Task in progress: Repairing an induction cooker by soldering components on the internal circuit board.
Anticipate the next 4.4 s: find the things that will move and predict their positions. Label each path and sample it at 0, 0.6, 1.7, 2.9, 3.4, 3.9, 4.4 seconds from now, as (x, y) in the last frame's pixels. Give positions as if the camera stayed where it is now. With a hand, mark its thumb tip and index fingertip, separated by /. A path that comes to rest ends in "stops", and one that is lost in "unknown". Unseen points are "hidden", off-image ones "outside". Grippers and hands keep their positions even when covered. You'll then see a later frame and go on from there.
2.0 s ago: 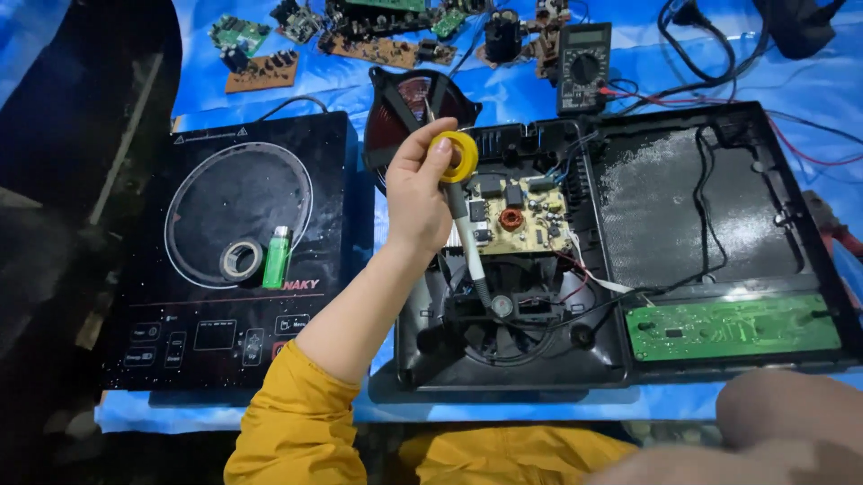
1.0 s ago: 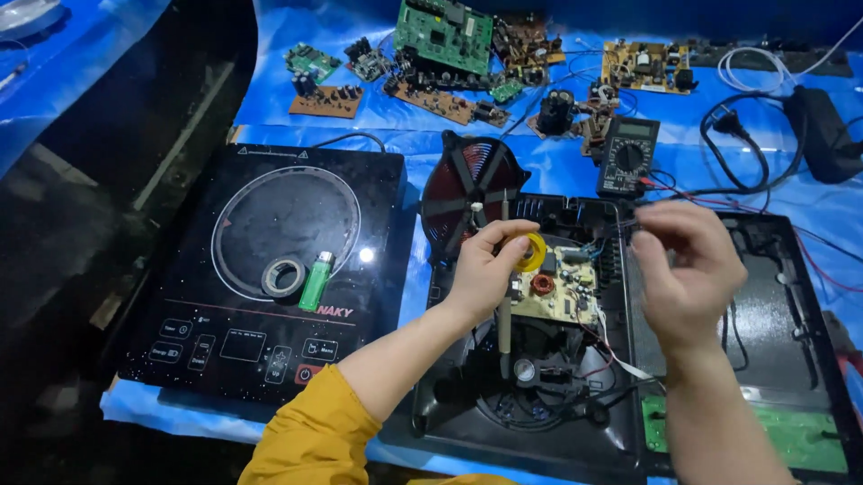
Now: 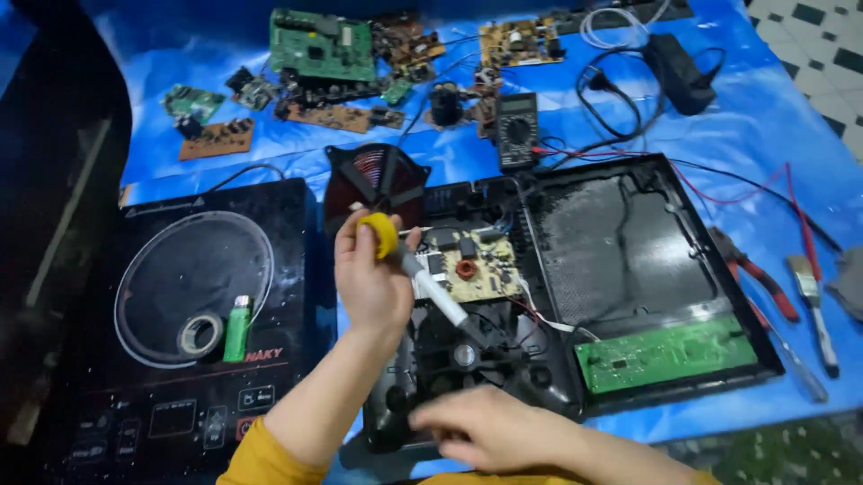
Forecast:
yellow solder wire spool: (378, 236) (496, 272) (470, 246) (472, 246) (469, 246) (466, 250) hidden
grey and white soldering iron: (422, 279) (630, 260) (563, 229) (556, 232) (549, 237) (547, 238) (557, 237)
left hand: (361, 227)/(361, 213) (487, 254)/(494, 239) (466, 239)/(472, 235) (470, 240)/(475, 233) (463, 239)/(469, 236) stops
right hand: (446, 447)/(418, 428) (659, 238)/(558, 232) (520, 223)/(531, 225) (516, 230)/(524, 230) (506, 238)/(516, 239) (507, 240)/(516, 239) (513, 232)/(522, 233)

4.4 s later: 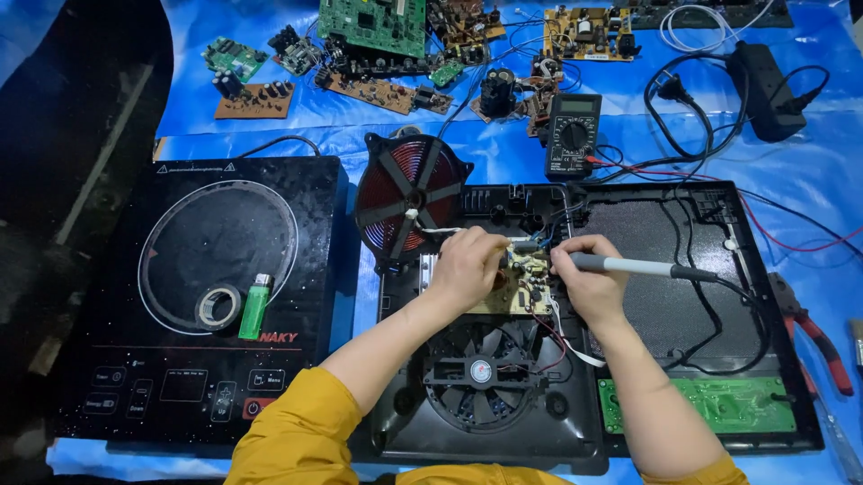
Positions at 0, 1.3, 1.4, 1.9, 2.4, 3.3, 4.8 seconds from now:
grey and white soldering iron: (605, 264) (596, 263) (596, 263) (614, 264) (604, 264) (619, 261) (613, 281)
left hand: (498, 250)/(507, 246) (502, 253)/(510, 250) (502, 252)/(511, 250) (514, 259)/(517, 256) (516, 258)/(517, 257) (524, 264)/(526, 261) (525, 259)/(531, 244)
right hand: (556, 250)/(565, 252) (549, 255)/(557, 254) (546, 255)/(556, 255) (569, 250)/(575, 251) (562, 251)/(567, 252) (576, 247)/(582, 249) (553, 258)/(556, 258)

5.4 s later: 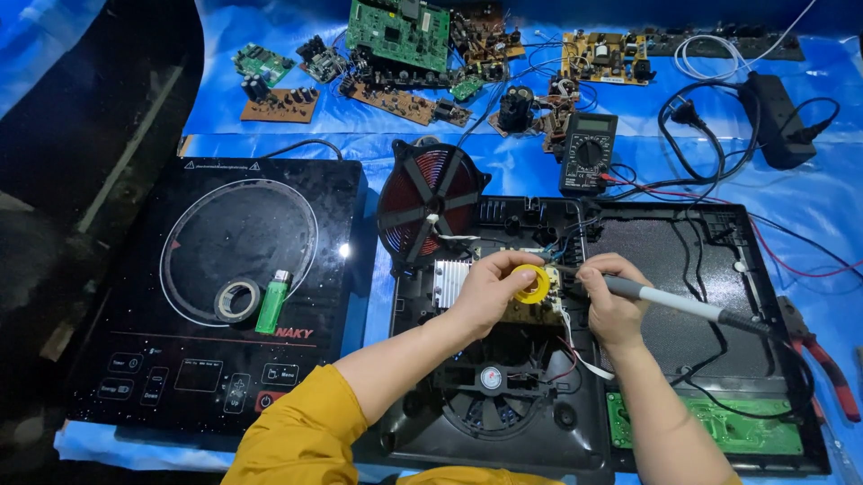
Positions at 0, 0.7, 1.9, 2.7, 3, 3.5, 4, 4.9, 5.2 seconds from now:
yellow solder wire spool: (531, 283) (528, 282) (507, 309) stops
grey and white soldering iron: (642, 292) (647, 290) (634, 284) (628, 279) (636, 279) (604, 296) stops
left hand: (532, 272)/(536, 259) (531, 270)/(536, 257) (507, 302)/(520, 295) (514, 306)/(526, 297) (514, 304)/(526, 297) stops
right hand: (580, 265)/(581, 276) (586, 263)/(586, 272) (602, 264)/(588, 285) (595, 262)/(580, 285) (603, 261)/(586, 285) (565, 283)/(564, 302) (561, 290)/(561, 307) (566, 283)/(566, 302) (566, 282)/(565, 301)

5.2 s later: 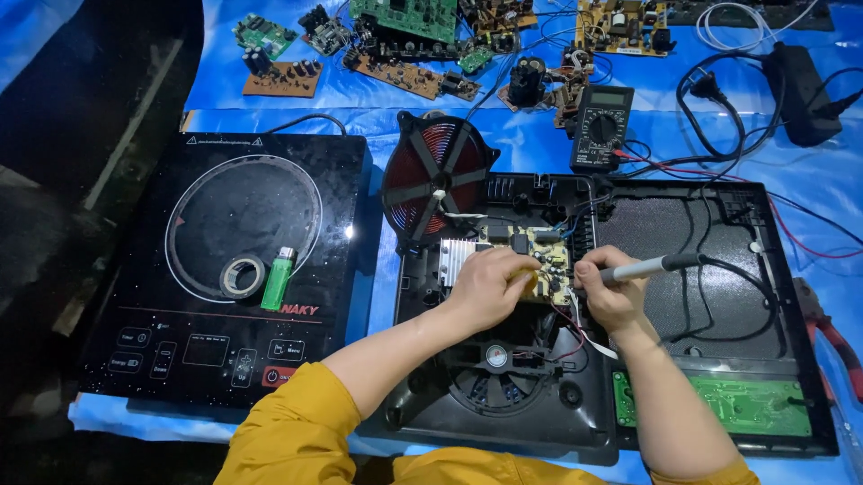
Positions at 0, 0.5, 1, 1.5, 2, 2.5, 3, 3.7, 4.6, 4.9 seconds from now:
yellow solder wire spool: (523, 283) (522, 282) (520, 274) (499, 252) (520, 285) (512, 287) (576, 370) (628, 373) stops
grey and white soldering iron: (616, 273) (615, 274) (620, 273) (634, 267) (622, 278) (675, 277) outside (825, 479) (776, 448) (778, 449)
left hand: (528, 274)/(538, 267) (527, 274)/(538, 266) (523, 270)/(535, 262) (501, 240)/(507, 225) (524, 274)/(531, 261) (514, 279)/(519, 262) (590, 375)/(599, 378) (634, 381)/(648, 380) stops
right hand: (578, 256)/(577, 276) (577, 255)/(576, 277) (581, 257)/(578, 276) (587, 251)/(577, 239) (566, 269)/(573, 263) (607, 271)/(625, 290) outside (858, 461)/(789, 447) (754, 407)/(740, 419) (753, 404)/(739, 419)

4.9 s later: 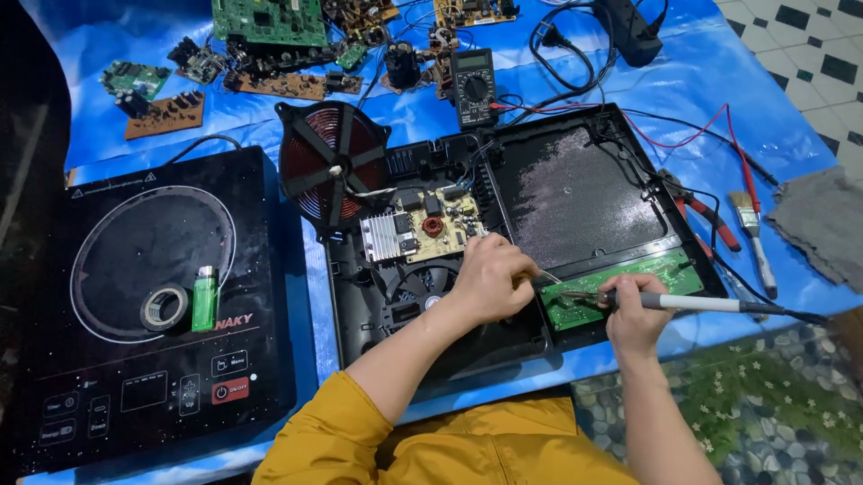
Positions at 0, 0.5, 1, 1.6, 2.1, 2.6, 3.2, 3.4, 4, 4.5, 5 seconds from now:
yellow solder wire spool: (520, 279) (530, 274) (528, 277) (531, 277) (539, 279) (541, 279) hidden hidden hidden hidden hidden
grey and white soldering iron: (647, 300) (665, 303) (662, 305) (672, 312) (686, 311) (682, 312) (690, 313) (692, 314) (691, 315) (707, 318) (698, 315)
left hand: (525, 283)/(532, 275) (536, 275)/(546, 272) (533, 279)/(542, 276) (538, 279)/(547, 274) (548, 279)/(557, 273) (549, 280)/(558, 275) (551, 277)/(560, 278) (554, 277)/(563, 277) (555, 278)/(564, 278) (561, 276)/(570, 272) (563, 276)/(572, 275)
right hand: (623, 272)/(617, 288) (640, 274)/(638, 288) (634, 279)/(631, 291) (646, 279)/(638, 294) (659, 278)/(656, 293) (654, 278)/(650, 294) (663, 286)/(664, 291) (667, 286)/(667, 293) (665, 287)/(667, 292) (682, 287)/(687, 293) (673, 286)/(675, 290)

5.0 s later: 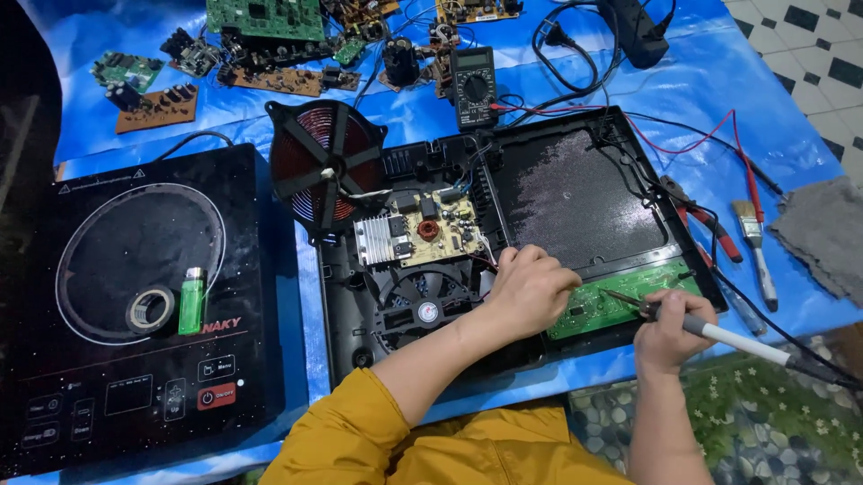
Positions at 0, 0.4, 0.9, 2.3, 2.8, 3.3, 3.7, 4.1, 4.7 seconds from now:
grey and white soldering iron: (699, 327) (700, 325) (705, 325) (669, 325) (664, 325) (659, 325) (665, 326) (665, 325) (687, 332)
left hand: (564, 286)/(572, 285) (566, 289)/(573, 286) (561, 286)/(566, 292) (548, 294)/(555, 289) (547, 292)/(551, 288) (546, 290)/(548, 288) (547, 291)/(551, 288) (546, 291)/(551, 287) (549, 293)/(557, 290)
right hand: (674, 297)/(676, 301) (674, 295)/(676, 300) (713, 303)/(681, 309) (660, 297)/(631, 308) (649, 297)/(626, 308) (637, 302)/(621, 310) (646, 301)/(627, 309) (647, 297)/(628, 309) (688, 309)/(652, 318)

